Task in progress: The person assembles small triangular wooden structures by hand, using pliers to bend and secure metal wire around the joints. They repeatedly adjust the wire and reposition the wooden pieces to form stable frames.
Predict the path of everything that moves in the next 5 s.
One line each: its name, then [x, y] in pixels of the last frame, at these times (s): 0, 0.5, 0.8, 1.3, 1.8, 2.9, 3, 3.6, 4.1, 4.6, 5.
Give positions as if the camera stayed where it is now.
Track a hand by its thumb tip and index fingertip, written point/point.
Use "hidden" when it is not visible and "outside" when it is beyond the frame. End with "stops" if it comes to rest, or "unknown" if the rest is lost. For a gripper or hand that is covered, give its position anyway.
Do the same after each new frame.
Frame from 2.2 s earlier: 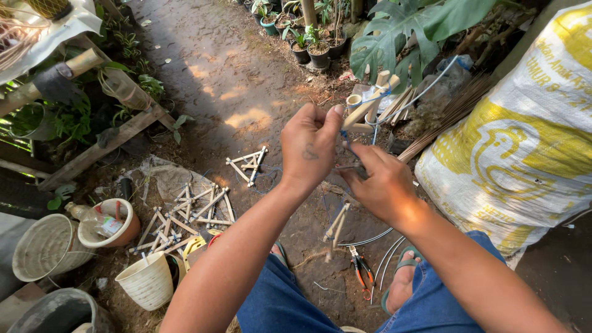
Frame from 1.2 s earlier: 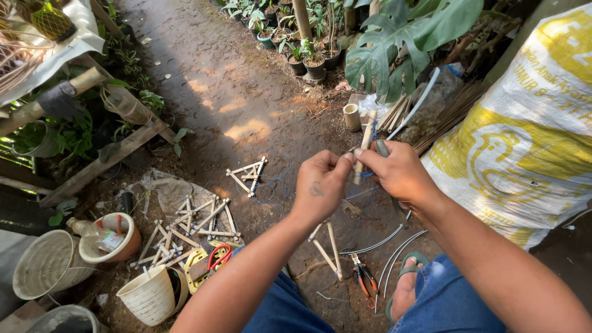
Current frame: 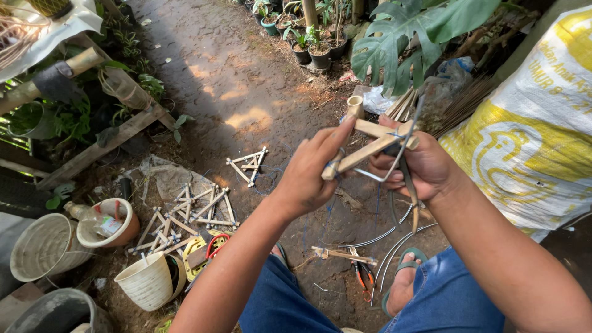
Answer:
thick wooden triangle frame with wire: [372, 145] [350, 134] [352, 134] [357, 138] [360, 129] [385, 121] [386, 119] [383, 97] [381, 80] [395, 61] [410, 52]
thin wooden triangle frame: [344, 255] [318, 234] [316, 222] [328, 241] [331, 243] [328, 249] [329, 250] [328, 225] [334, 233] [345, 246] [347, 233]
gray metal pliers: [409, 185] [413, 175] [421, 172] [425, 176] [424, 169] [445, 162] [446, 163] [443, 151] [449, 139] [468, 128] [485, 118]
left hand: [338, 168]/[349, 118] [316, 155]/[337, 128] [317, 156]/[341, 126] [328, 160]/[351, 130] [336, 157]/[339, 100] [312, 138]/[324, 103] [310, 141]/[322, 103] [350, 153]/[322, 105] [348, 145]/[330, 118] [353, 182]/[351, 162] [339, 186]/[351, 173]
right hand: [393, 126]/[380, 144] [399, 139]/[380, 148] [408, 135]/[384, 131] [401, 139]/[388, 125] [401, 136]/[394, 125] [428, 126]/[419, 117] [429, 124]/[422, 115] [425, 102]/[420, 95] [425, 90]/[421, 81] [451, 69]/[444, 65] [472, 61]/[461, 58]

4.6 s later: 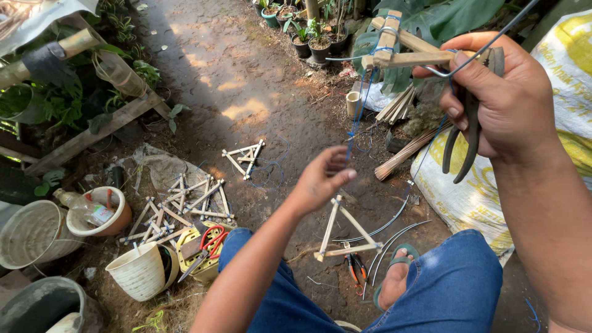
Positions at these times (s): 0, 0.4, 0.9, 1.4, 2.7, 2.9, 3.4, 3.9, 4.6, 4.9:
thick wooden triangle frame with wire: [401, 44] [417, 36] [424, 49] [420, 59] [388, 103] [390, 102] [382, 117] [375, 130] [339, 111] [347, 102]
thin wooden triangle frame: [343, 233] [346, 221] [317, 230] [326, 245] [315, 246] [323, 243] [311, 253] [318, 245] [329, 250] [309, 244]
gray metal pliers: [473, 116] [490, 106] [484, 113] [481, 119] [460, 141] [462, 142] [461, 139] [469, 131] [446, 134] [452, 161]
left hand: [351, 171]/[348, 151] [335, 175]/[349, 162] [322, 156]/[340, 137] [320, 171]/[348, 142] [328, 174]/[339, 159] [320, 140]/[337, 163] [338, 172]/[351, 123] [338, 136]/[339, 129] [328, 144]/[324, 140] [328, 127]/[321, 106]
right hand: [460, 53]/[452, 50] [481, 46]/[469, 43] [481, 58]/[468, 51] [470, 72]/[468, 60] [426, 111]/[436, 114] [427, 113]/[437, 116] [423, 122]/[428, 128] [412, 138]/[410, 143] [417, 112]/[420, 104] [412, 110]/[398, 108]

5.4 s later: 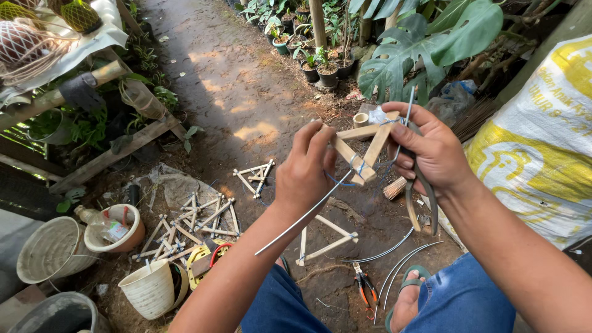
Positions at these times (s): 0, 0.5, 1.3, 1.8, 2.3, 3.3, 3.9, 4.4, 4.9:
thick wooden triangle frame with wire: [363, 147] [384, 171] [392, 168] [389, 157] [373, 207] [348, 256] [348, 248] [354, 239] [351, 232]
thin wooden triangle frame: [322, 239] [350, 260] [340, 255] [347, 250] [372, 274] [345, 273] stops
gray metal pliers: [420, 190] [427, 187] [447, 172] [447, 168] [425, 199] [413, 207] [406, 203] [376, 215] [372, 222]
left hand: [329, 153]/[327, 126] [344, 220]/[332, 167] [331, 229]/[337, 214] [336, 247]/[312, 204] [324, 191]/[326, 176] [342, 251]/[348, 246] [341, 249]/[348, 239] [342, 238]/[341, 221] [343, 223]/[348, 215]
right hand: [396, 126]/[385, 110] [419, 148]/[406, 131] [421, 142]/[408, 127] [423, 133]/[412, 118] [393, 175]/[376, 166] [369, 189]/[361, 189] [377, 199]/[371, 193] [351, 212]/[348, 203] [346, 212]/[339, 206]

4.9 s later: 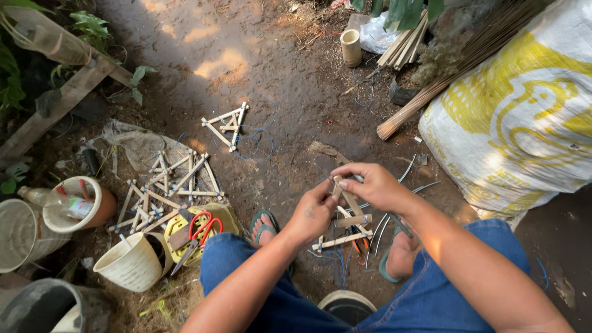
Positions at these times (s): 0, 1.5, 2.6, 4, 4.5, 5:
thick wooden triangle frame with wire: [348, 204] [349, 211] [344, 188] [356, 191] [354, 216] [346, 183]
gray metal pliers: [372, 191] [380, 189] [371, 180] hidden [393, 197] [388, 196]
left hand: [337, 195]/[343, 182] [339, 186]/[346, 185] [334, 204]/[338, 168] [346, 191]/[351, 181] [347, 197]/[346, 203] [338, 185]/[335, 169]
right hand: [340, 183]/[332, 174] [347, 182]/[342, 174] [349, 184]/[344, 170] [359, 165]/[354, 160] [354, 175]/[349, 171] [354, 178]/[352, 167]

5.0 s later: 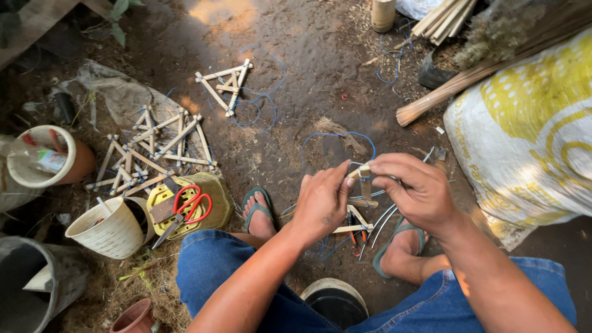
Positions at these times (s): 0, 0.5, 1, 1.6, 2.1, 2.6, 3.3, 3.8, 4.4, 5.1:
thick wooden triangle frame with wire: [363, 182] [364, 185] [356, 180] [356, 199] [351, 188] [350, 185] [347, 190] [291, 192] [316, 181] [330, 207]
gray metal pliers: [410, 205] [405, 203] [395, 206] [392, 198] [386, 201] [391, 216] [397, 235] [335, 305] [364, 235] [353, 240]
left hand: [351, 180]/[349, 160] [355, 197]/[355, 166] [356, 192]/[358, 169] [362, 211]/[350, 185] [350, 204]/[348, 174] [355, 191]/[341, 162] [350, 197]/[337, 186] [296, 180]/[305, 147] [316, 195]/[317, 137] [327, 228]/[352, 185]
right hand: [375, 180]/[375, 168] [367, 197]/[363, 173] [358, 188]/[353, 164] [363, 207]/[351, 176] [353, 205]/[355, 175] [358, 185]/[354, 175] [353, 171]/[354, 163] [333, 310]/[322, 298] [359, 245]/[338, 202] [367, 262]/[335, 238]

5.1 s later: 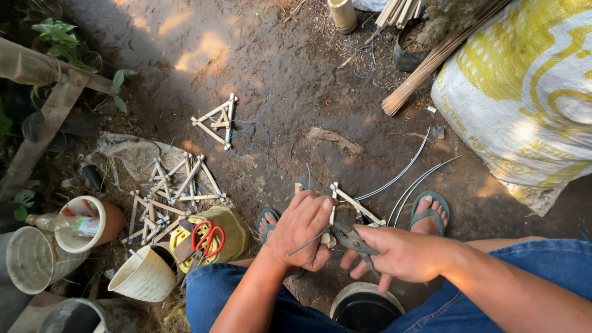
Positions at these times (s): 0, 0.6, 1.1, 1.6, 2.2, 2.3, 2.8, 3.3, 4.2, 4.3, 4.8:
thick wooden triangle frame with wire: [316, 217] [344, 234] [350, 242] [359, 216] [368, 197] [367, 197] [354, 193] [321, 170] [332, 180] [333, 180] [332, 174]
gray metal pliers: [356, 243] [345, 191] [341, 203] [364, 190] [371, 158] [370, 162] [366, 162] [375, 216] [369, 215] [368, 215] [360, 204]
left hand: [322, 238]/[327, 193] [361, 229]/[351, 187] [365, 227]/[359, 206] [354, 234]/[354, 217] [363, 215]/[364, 203] [365, 213]/[362, 204] [350, 207]/[352, 193] [305, 192]/[323, 172] [313, 195]/[329, 180] [315, 194]/[330, 180] [318, 181]/[319, 186]
right hand: [373, 262]/[339, 245] [336, 206]/[335, 192] [341, 210]/[338, 201] [366, 189]/[353, 179] [377, 165]/[371, 146] [374, 168]/[369, 150] [368, 169]/[362, 147] [370, 217]/[351, 199] [355, 222]/[349, 215] [353, 219]/[340, 205] [345, 202]/[342, 196]

